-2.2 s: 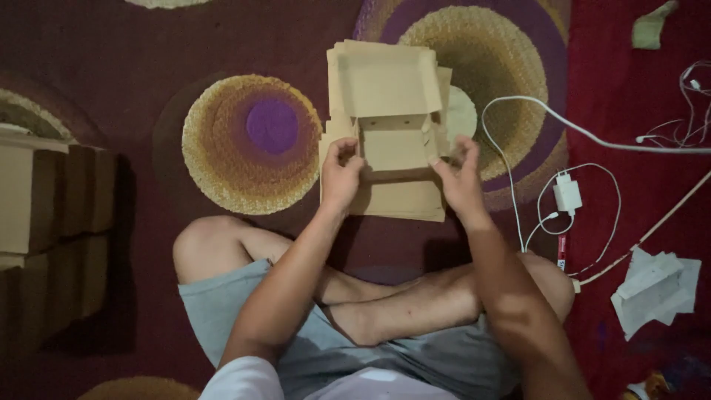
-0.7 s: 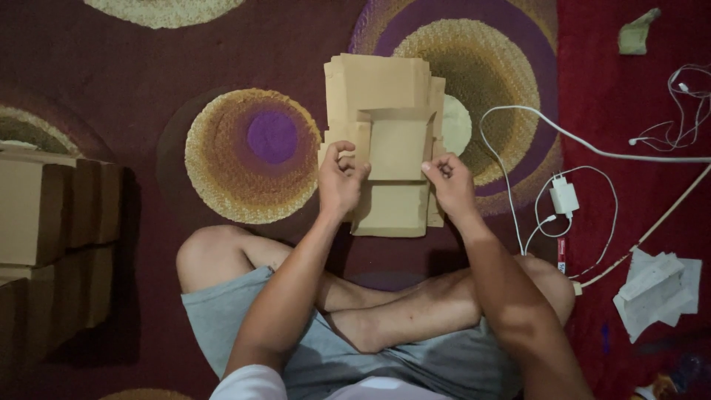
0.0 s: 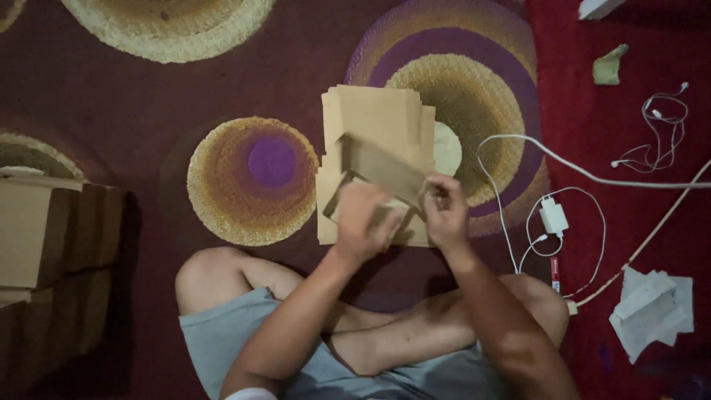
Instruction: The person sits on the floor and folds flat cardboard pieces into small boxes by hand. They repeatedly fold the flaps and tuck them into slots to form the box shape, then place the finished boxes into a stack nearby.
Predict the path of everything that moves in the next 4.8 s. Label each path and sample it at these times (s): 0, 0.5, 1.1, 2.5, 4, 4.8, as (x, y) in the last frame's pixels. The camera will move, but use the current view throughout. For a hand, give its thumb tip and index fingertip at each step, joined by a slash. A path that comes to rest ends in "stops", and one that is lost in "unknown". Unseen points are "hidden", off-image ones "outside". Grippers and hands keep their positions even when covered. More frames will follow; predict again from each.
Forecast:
folded brown cardboard box: (375, 189) (353, 191) (350, 188) (358, 197) (357, 197) (349, 196)
left hand: (410, 212)/(395, 195) (402, 205)/(399, 204) (394, 201)/(395, 201) (403, 214)/(403, 212) (398, 216)/(396, 211) (391, 210)/(391, 211)
right hand: (427, 192)/(430, 179) (403, 204)/(410, 200) (408, 200)/(408, 199) (408, 205)/(408, 203) (405, 207)/(405, 207) (390, 218)/(398, 202)

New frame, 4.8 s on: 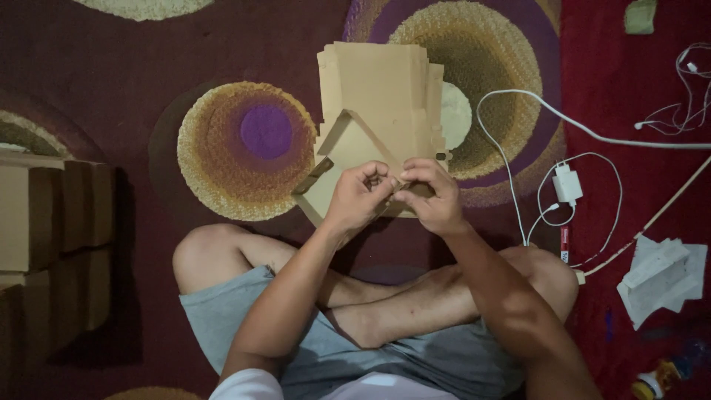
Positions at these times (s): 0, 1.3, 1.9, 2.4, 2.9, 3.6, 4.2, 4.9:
folded brown cardboard box: (349, 169) (400, 170) (423, 145) (430, 144) (431, 145) (429, 147) (435, 151) (427, 155)
left hand: (394, 183)/(394, 184) (362, 151)/(330, 126) (387, 171)/(396, 151) (399, 176)/(403, 170) (401, 179)/(402, 173) (401, 179)/(404, 175) (406, 185)/(406, 179) (414, 198)/(423, 181)
right hand: (393, 192)/(402, 174) (449, 157)/(455, 150) (418, 178)/(421, 164) (419, 175)/(425, 170) (408, 177)/(413, 172) (409, 179)/(414, 171) (407, 183)/(411, 169) (401, 187)/(406, 169)

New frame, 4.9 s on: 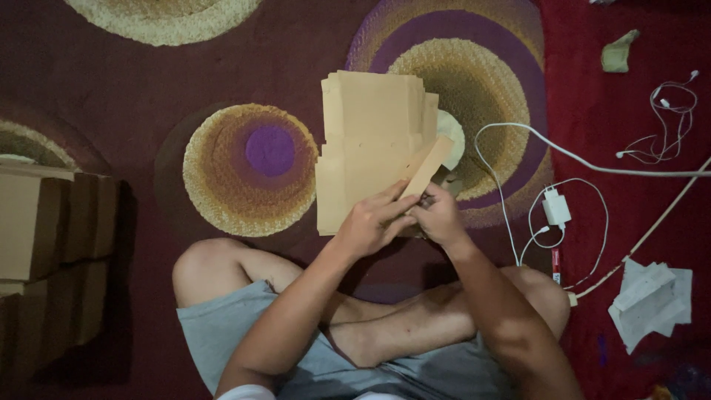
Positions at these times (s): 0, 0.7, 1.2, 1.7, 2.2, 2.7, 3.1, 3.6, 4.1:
folded brown cardboard box: (424, 176) (388, 134) (408, 138) (409, 148) (398, 151) (389, 162) (308, 115) (93, 130) (29, 146)
left hand: (413, 215)/(421, 199) (323, 161)/(314, 148) (374, 179)/(366, 160) (392, 194)/(393, 177) (402, 197)/(392, 184) (397, 204)/(372, 183) (312, 154)/(307, 116) (139, 128)/(142, 130) (116, 141)/(100, 146)
right hand: (400, 206)/(404, 188) (427, 180)/(442, 158) (413, 184)/(443, 147) (409, 192)/(410, 163) (401, 203)/(406, 164) (400, 223)/(410, 170) (424, 257)/(428, 225) (449, 248)/(465, 221) (431, 229)/(445, 202)

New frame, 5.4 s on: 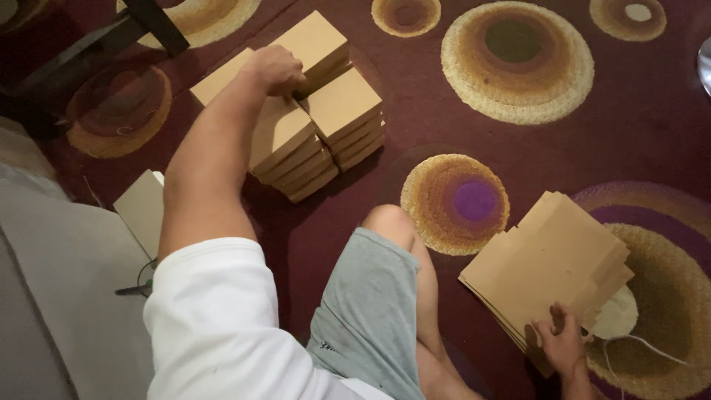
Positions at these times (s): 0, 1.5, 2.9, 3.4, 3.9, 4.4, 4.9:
left hand: (290, 77)/(283, 85) (239, 57)/(206, 62) unknown
right hand: (538, 319)/(556, 305) (542, 310)/(557, 296) (542, 315)/(557, 295) (544, 315)/(557, 294) (578, 315)/(597, 308) (579, 306)/(604, 308) (583, 308)/(611, 313)

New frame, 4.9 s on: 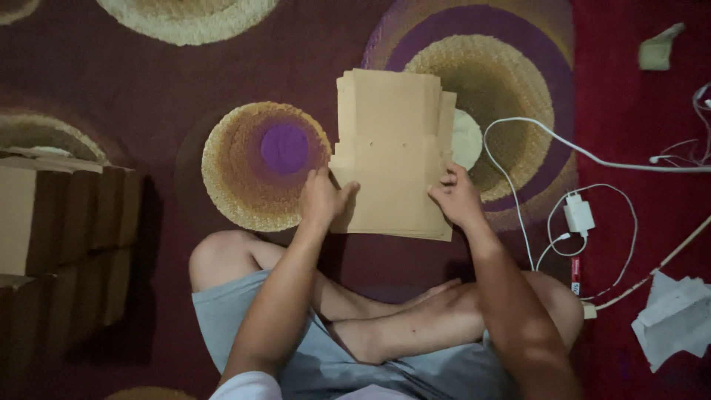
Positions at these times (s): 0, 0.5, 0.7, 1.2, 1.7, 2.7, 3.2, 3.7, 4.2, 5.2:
flat cardboard box blank with two holes: (389, 153) (389, 154) (388, 157) (386, 153) (379, 146) (381, 127) (395, 120) (396, 121) (394, 123) (382, 130)
left hand: (354, 190)/(329, 176) (357, 194)/(331, 183) (365, 207)/(327, 185) (344, 179)/(335, 167) (415, 222)/(416, 192) (383, 207)/(379, 204) (361, 180)/(341, 171) (355, 179)/(343, 166) (362, 182)/(359, 178) (394, 209)/(384, 205)
right hand: (430, 187)/(452, 167) (426, 199)/(441, 174) (423, 206)/(436, 179) (414, 204)/(429, 172) (413, 187)/(409, 183) (399, 194)/(406, 180) (419, 188)/(424, 179) (426, 182)/(433, 172) (423, 182)/(431, 169) (414, 182)/(414, 178)

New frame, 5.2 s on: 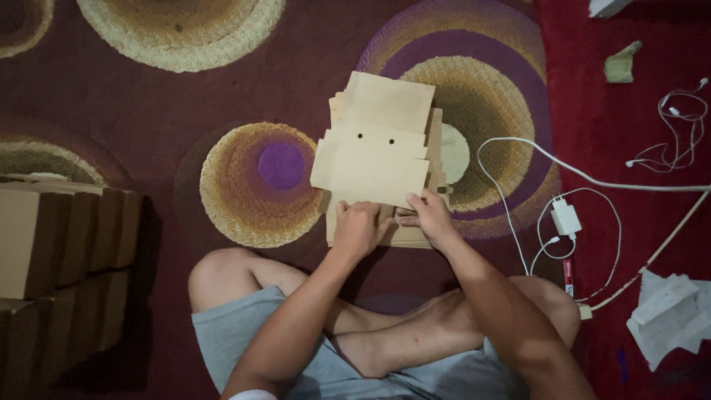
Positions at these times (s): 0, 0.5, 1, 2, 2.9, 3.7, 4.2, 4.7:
flat cardboard box blank with two holes: (374, 147) (375, 149) (369, 150) (349, 160) (344, 161) (348, 167) (352, 175) (355, 175)
left hand: (390, 220)/(380, 217) (392, 224)/(386, 202) (378, 207)/(374, 207) (389, 214)/(386, 205) (386, 211)/(386, 202) (384, 217)/(386, 214) (380, 223)/(383, 215) (390, 224)/(396, 215)
right hand: (408, 195)/(408, 191) (407, 195)/(413, 196) (390, 210)/(396, 209) (390, 212)/(397, 213) (395, 205)/(393, 210) (386, 218)/(390, 213) (385, 223)/(391, 223) (389, 213)/(399, 218)

